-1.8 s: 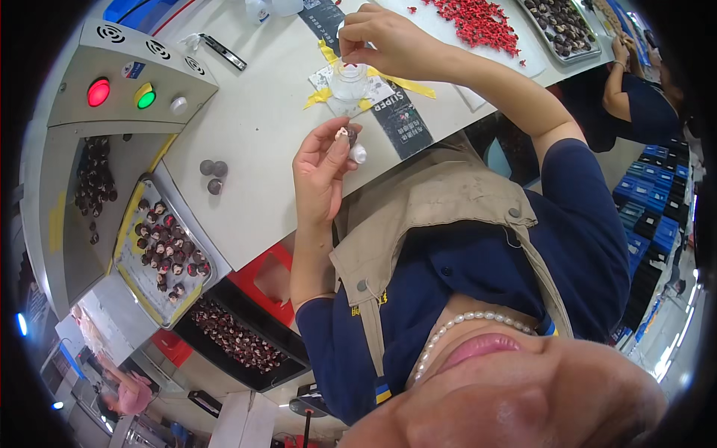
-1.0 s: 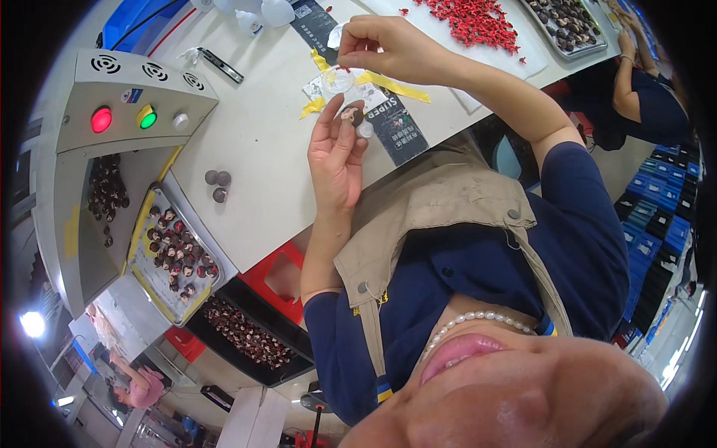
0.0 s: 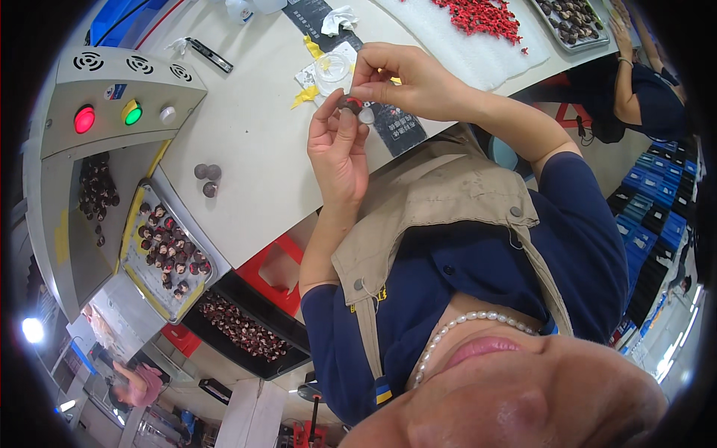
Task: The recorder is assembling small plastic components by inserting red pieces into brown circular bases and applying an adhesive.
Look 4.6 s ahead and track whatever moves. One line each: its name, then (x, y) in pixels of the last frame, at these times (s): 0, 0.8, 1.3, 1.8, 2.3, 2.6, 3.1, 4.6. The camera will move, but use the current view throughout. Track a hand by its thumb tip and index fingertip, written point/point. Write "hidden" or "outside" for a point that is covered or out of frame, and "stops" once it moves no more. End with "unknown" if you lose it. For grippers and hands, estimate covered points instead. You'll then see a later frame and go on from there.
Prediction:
brown doll head: (348, 106) (367, 101) (358, 100) (239, 202) (162, 214) hidden hidden hidden
brown doll head: (202, 171) (202, 171) (202, 171) (202, 171) (202, 171) (202, 171) (202, 171) (237, 170)
small red plastic piece: (355, 101) (372, 94) (294, 149) (241, 196) (162, 210) hidden hidden hidden
left hand: (346, 114)/(338, 93) (368, 110)/(354, 91) (341, 107)/(351, 84) (239, 207)/(229, 194) (164, 216)/(156, 214) (147, 235)/(140, 234) (177, 250)/(156, 248) (238, 175)/(224, 153)
right hand: (357, 92)/(362, 86) (376, 100)/(393, 94) (434, 6)/(435, 3) outside outside outside outside (425, 19)/(418, 16)

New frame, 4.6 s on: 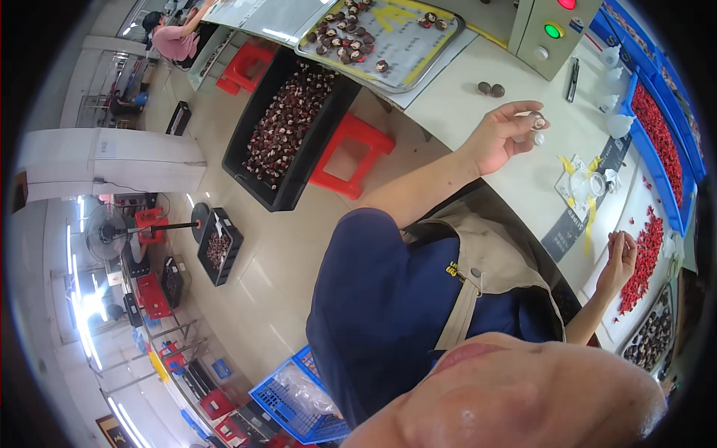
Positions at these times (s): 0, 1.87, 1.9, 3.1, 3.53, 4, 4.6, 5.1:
brown doll head: (538, 121) (559, 185) (561, 186) (581, 207) (595, 219) (608, 241) (422, 47) (412, 30)
small red plastic piece: hidden (597, 178) (596, 179) (580, 210) (587, 218) (598, 236) (414, 47) hidden
left hand: (529, 119)/(539, 107) (549, 183)/(557, 179) (550, 184)/(558, 179) (570, 203)/(575, 196) (579, 216)/(584, 206) (587, 237)/(594, 226) (416, 52)/(411, 41) (496, 95)/(500, 80)
right hand: (622, 238)/(622, 233) (606, 183)/(610, 185) (606, 184)/(610, 185) (585, 211)/(587, 212) (592, 222)/(594, 229) (595, 244)/(596, 251) (630, 238)/(635, 246) (641, 243)/(643, 243)

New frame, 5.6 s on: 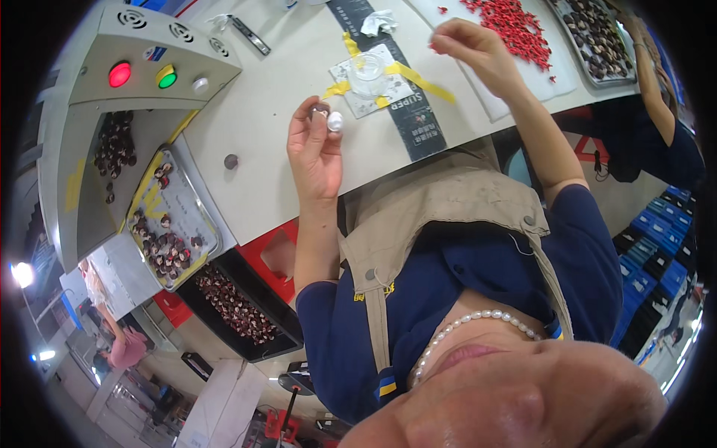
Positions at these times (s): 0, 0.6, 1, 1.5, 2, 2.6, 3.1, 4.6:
brown doll head: (319, 112) (371, 127) (370, 120) (379, 100) (387, 107) (416, 104) (242, 158) (194, 206)
brown doll head: (231, 161) (231, 161) (231, 161) (231, 161) (231, 161) (231, 161) hidden (362, 123)
small red plastic piece: (432, 46) (370, 60) (365, 62) (385, 79) (390, 101) (298, 130) (243, 155) hidden
left hand: (315, 120)/(313, 98) (365, 130)/(370, 111) (369, 125)/(368, 104) (372, 107)/(369, 86) (379, 109)/(374, 92) (405, 112)/(400, 92) (249, 166)/(233, 158) (352, 128)/(355, 108)
right hand: (440, 42)/(434, 41) (377, 54)/(385, 48) (373, 56)/(378, 51) (387, 67)/(393, 67) (393, 94)/(402, 89) (420, 104)/(430, 101) (439, 11)/(433, 2) (387, 53)/(393, 49)

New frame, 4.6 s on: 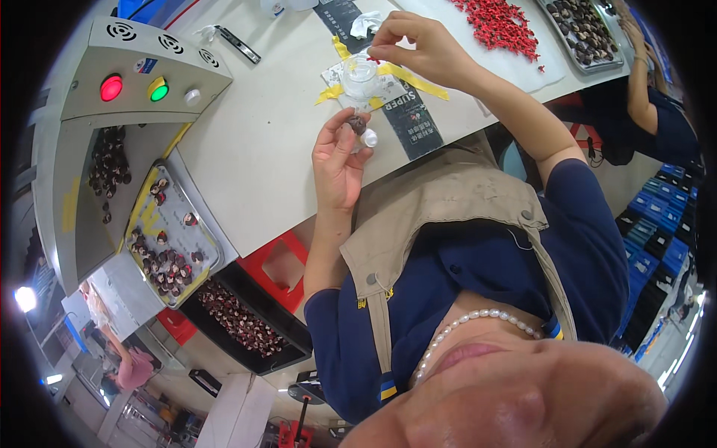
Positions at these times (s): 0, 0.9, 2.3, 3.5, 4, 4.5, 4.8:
brown doll head: (356, 124) (364, 115) (390, 106) hidden hidden hidden hidden
bunch of brown doll heads: hidden hidden hidden hidden hidden (155, 94) (165, 121)
small red plastic piece: (373, 58) (349, 45) (396, 102) hidden hidden hidden hidden
left hand: (346, 130)/(347, 110) (357, 123)/(357, 100) (388, 110)/(377, 93) (159, 124)/(136, 140) (133, 64)/(116, 86) (164, 70)/(159, 72) (172, 102)/(169, 101)
right hand: (376, 52)/(382, 48) (362, 39)/(373, 32) (401, 93)/(410, 92) (446, 12)/(453, 9) (462, 64)/(466, 64) (459, 56)/(465, 57) (458, 63)/(462, 64)

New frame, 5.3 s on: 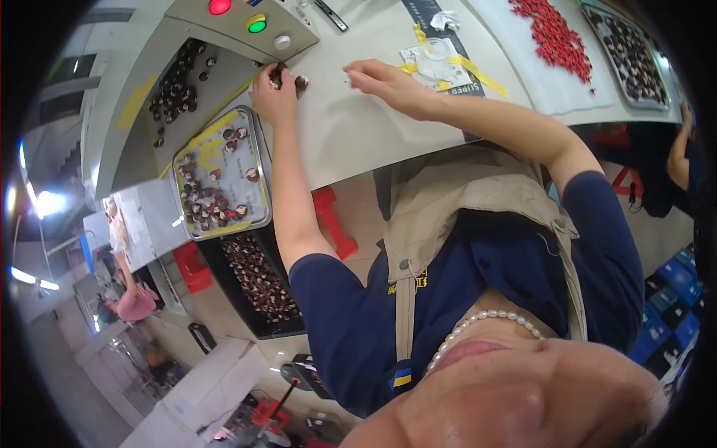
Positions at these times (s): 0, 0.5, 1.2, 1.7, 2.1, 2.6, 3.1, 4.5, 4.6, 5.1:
bunch of brown doll heads: (278, 77) (322, 89) (313, 98) stops
brown doll head: hidden hidden (368, 39) (429, 77) (430, 84) (432, 90) (438, 83) (471, 84) (479, 88) (250, 133)
small red plastic piece: (347, 71) (404, 69) (490, 79) (487, 64) (450, 46) (438, 42) (437, 35) (478, 86) (480, 90) (251, 134)
left hand: (286, 71)/(277, 68) (345, 94)/(333, 74) (365, 55)/(362, 35) (424, 89)/(420, 67) (425, 91)/(429, 75) (432, 97)/(432, 79) (433, 91)/(435, 73) (468, 96)/(462, 77) (475, 100)/(470, 80) (257, 136)/(245, 133)
right hand: (352, 77)/(351, 83) (365, 83)/(363, 89) (505, 78)/(491, 82) (494, 57)/(485, 61) (450, 43)/(458, 45) (447, 35)/(455, 38) (442, 26)/(453, 26) (478, 87)/(485, 87) (489, 88)/(494, 88) (540, 56)/(540, 50)

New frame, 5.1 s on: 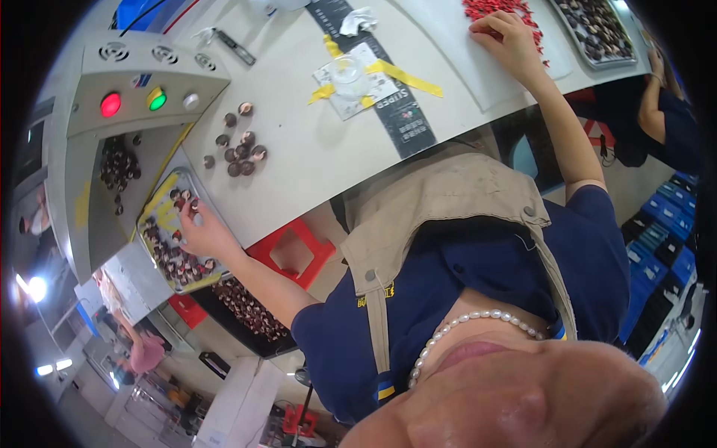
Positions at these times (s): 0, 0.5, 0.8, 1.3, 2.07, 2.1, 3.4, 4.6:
brown doll head: (193, 206) (200, 228) (200, 228) (200, 228) (200, 228) (200, 228) (200, 228) hidden
brown doll head: (245, 110) (246, 110) (261, 104) (354, 129) (351, 121) (351, 119) (373, 103) hidden
small red plastic piece: hidden hidden (450, 33) (368, 59) (336, 64) (335, 62) hidden hidden
left hand: (200, 202)/(189, 202) (255, 111)/(241, 99) (270, 107)/(259, 91) (353, 132)/(350, 110) (350, 128)/(345, 105) (349, 126)/(344, 103) (369, 109)/(361, 90) (209, 152)/(198, 145)
right hand: (476, 33)/(476, 26) (475, 15)/(470, 7) (457, 30)/(451, 30) (368, 50)/(372, 51) (341, 55)/(349, 46) (339, 54)/(348, 46) (378, 90)/(390, 90) (482, 48)/(469, 44)

